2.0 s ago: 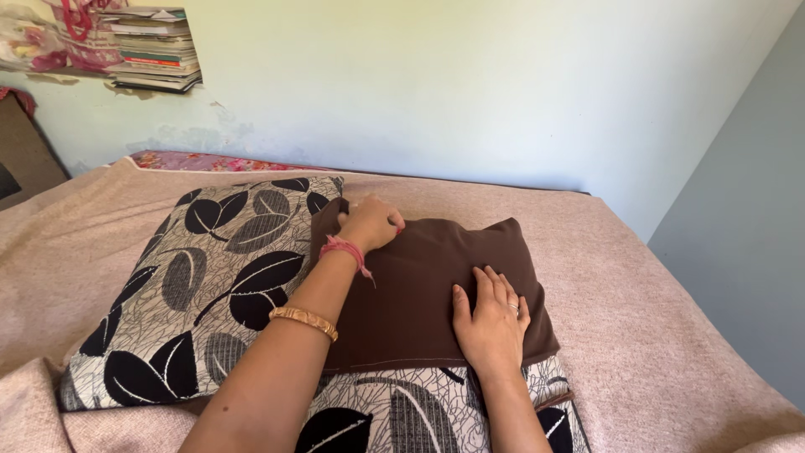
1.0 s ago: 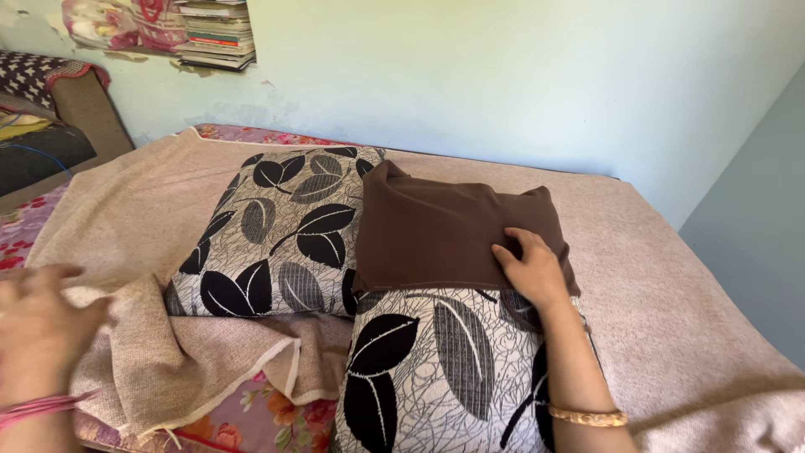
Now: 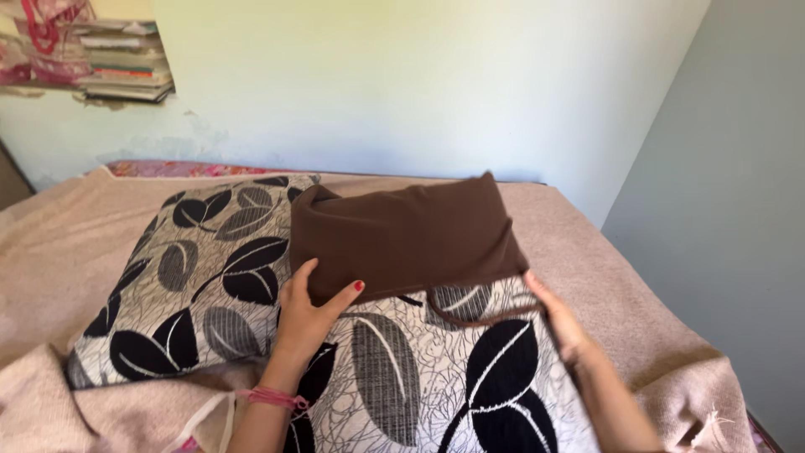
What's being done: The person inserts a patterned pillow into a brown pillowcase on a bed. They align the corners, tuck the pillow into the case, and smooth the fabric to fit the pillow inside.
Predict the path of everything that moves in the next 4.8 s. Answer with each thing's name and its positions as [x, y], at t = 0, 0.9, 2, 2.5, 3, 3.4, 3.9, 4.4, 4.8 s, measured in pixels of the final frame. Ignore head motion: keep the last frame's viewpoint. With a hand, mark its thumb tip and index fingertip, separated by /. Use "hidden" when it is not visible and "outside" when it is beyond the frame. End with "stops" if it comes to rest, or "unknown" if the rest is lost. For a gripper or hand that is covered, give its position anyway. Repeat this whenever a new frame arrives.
brown pillowcase: [402, 242] [433, 171] [452, 161] [420, 168] [366, 196] [333, 241] [328, 241] [339, 232] [409, 181]
black and white leaf-patterned pillow: [425, 359] [417, 338] [431, 338] [431, 363] [366, 344] [312, 378] [332, 380] [334, 372] [426, 344]
left hand: [358, 287]/[313, 259] [395, 210]/[381, 177] [393, 174]/[392, 171] [417, 210]/[416, 223] [309, 238]/[312, 252] [236, 293]/[237, 299] [294, 297]/[289, 286] [281, 270]/[283, 266] [327, 255]/[325, 256]
right hand: [527, 274]/[520, 279] [415, 251]/[430, 220] [420, 291]/[420, 232] [430, 280]/[426, 253] [434, 245]/[427, 241] [339, 299]/[352, 303] [391, 305]/[406, 285] [449, 260]/[447, 264] [512, 183]/[516, 192]

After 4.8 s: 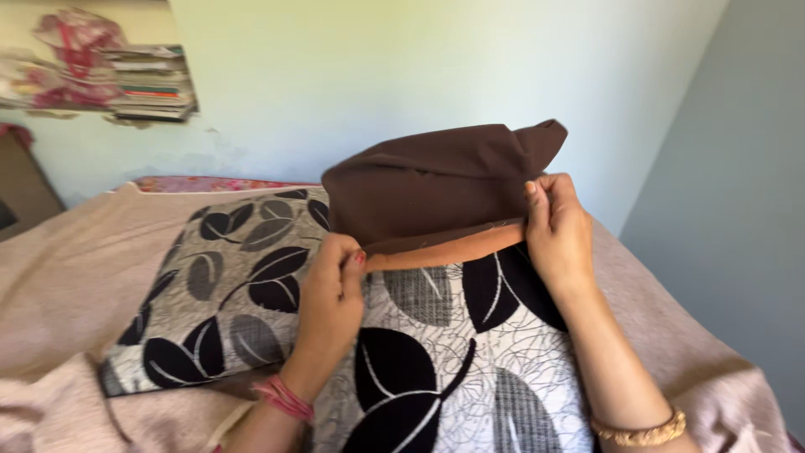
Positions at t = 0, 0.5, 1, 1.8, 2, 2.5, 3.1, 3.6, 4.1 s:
brown pillowcase: [434, 189] [493, 271] [500, 264] [502, 270] [492, 279] [494, 304] stops
black and white leaf-patterned pillow: [453, 346] [506, 385] [512, 396] [508, 417] [507, 429] outside outside outside outside
left hand: [357, 260]/[355, 261] [453, 330]/[442, 317] [487, 312]/[480, 314] [499, 344]/[460, 338] [484, 365]/[448, 368] [416, 388]/[425, 387] [399, 387]/[403, 377] [400, 390]/[406, 370] [559, 388]/[562, 378]
right hand: [534, 189]/[538, 198] [519, 295]/[537, 308] [508, 338]/[538, 327] [559, 324]/[581, 352] [546, 337]/[578, 350] [584, 401]/[585, 384] [648, 399]/[642, 388] outside/[624, 447] outside

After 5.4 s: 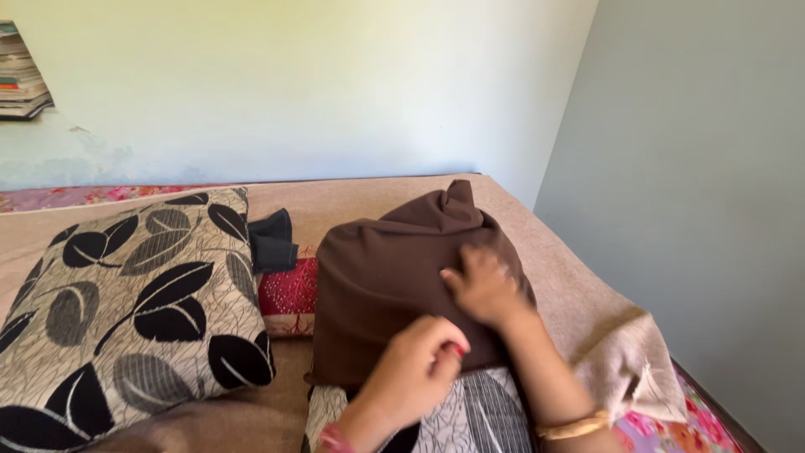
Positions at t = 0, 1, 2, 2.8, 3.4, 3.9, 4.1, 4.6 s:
brown pillowcase: [409, 279] [418, 286] [428, 306] [417, 311] [409, 306] [406, 307] [402, 300] [364, 194]
black and white leaf-patterned pillow: [465, 409] hidden [463, 424] [473, 439] outside [455, 442] [452, 440] [481, 364]
left hand: [454, 350]/[457, 344] [381, 166]/[368, 156] [311, 365]/[312, 346] [305, 410]/[303, 410] [388, 411]/[385, 382] [386, 401]/[385, 388] [369, 399]/[369, 388] [319, 356]/[314, 348]
right hand: [452, 268]/[470, 241] [454, 290]/[472, 267] outside/[332, 398] [343, 443]/[344, 407] [421, 408]/[417, 397] [548, 353]/[542, 339] [549, 319]/[543, 316] [460, 190]/[456, 181]

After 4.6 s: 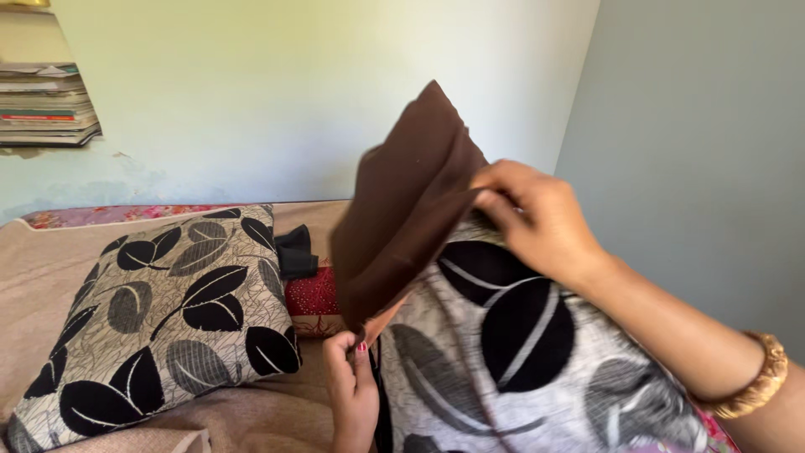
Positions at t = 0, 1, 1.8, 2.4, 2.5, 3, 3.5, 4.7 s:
brown pillowcase: [402, 208] [398, 176] [429, 189] [392, 192] [386, 190] [373, 188] [412, 269] [392, 274]
black and white leaf-patterned pillow: [503, 346] [424, 330] [426, 366] [393, 345] [385, 337] [390, 327] [421, 384] [428, 396]
left hand: [360, 349]/[356, 342] [422, 259]/[368, 181] [431, 298]/[408, 239] [358, 265]/[348, 261] [344, 260]/[334, 256] [300, 275]/[289, 274] [344, 368]/[336, 338] [372, 336]/[373, 340]
right hand: [484, 201]/[480, 194] [441, 219]/[433, 199] [437, 269]/[444, 279] [451, 273]/[449, 259] [456, 273]/[451, 261] [470, 217]/[463, 202] [402, 315]/[403, 305] [470, 334]/[459, 300]

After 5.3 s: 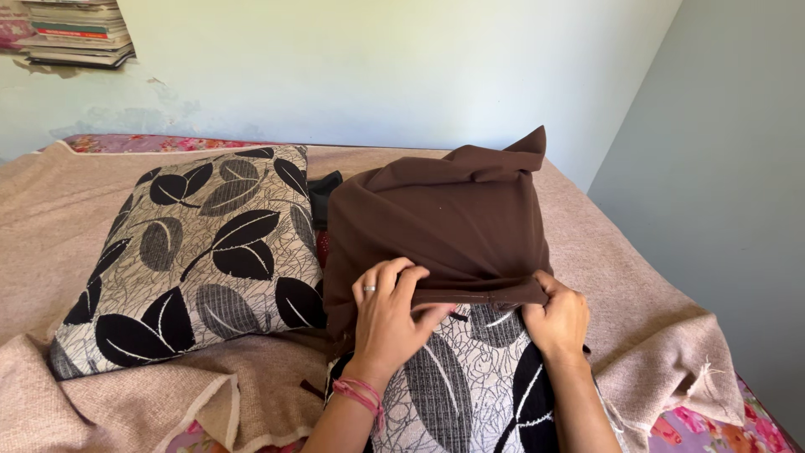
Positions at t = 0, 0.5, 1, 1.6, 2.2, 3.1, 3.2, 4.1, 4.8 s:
brown pillowcase: [440, 229] [436, 229] [440, 220] [437, 236] [468, 143] [451, 141] [453, 133] [434, 166] [427, 179]
black and white leaf-patterned pillow: [465, 365] [461, 372] [460, 374] [473, 372] [526, 318] [468, 356] [465, 356] [436, 362] [414, 379]
left hand: [439, 304]/[420, 277] [421, 298]/[407, 299] [424, 304]/[411, 299] [417, 314]/[409, 297] [403, 257]/[397, 252] [487, 278]/[443, 149] [479, 285]/[435, 157] [416, 269]/[401, 267] [390, 283]/[369, 274]
right hand: [532, 291]/[526, 282] [506, 315]/[511, 277] [520, 294]/[518, 279] [569, 309]/[556, 301] [566, 166]/[544, 154] [512, 200]/[503, 183] [507, 215]/[493, 208] [504, 285]/[512, 269] [477, 313]/[497, 309]

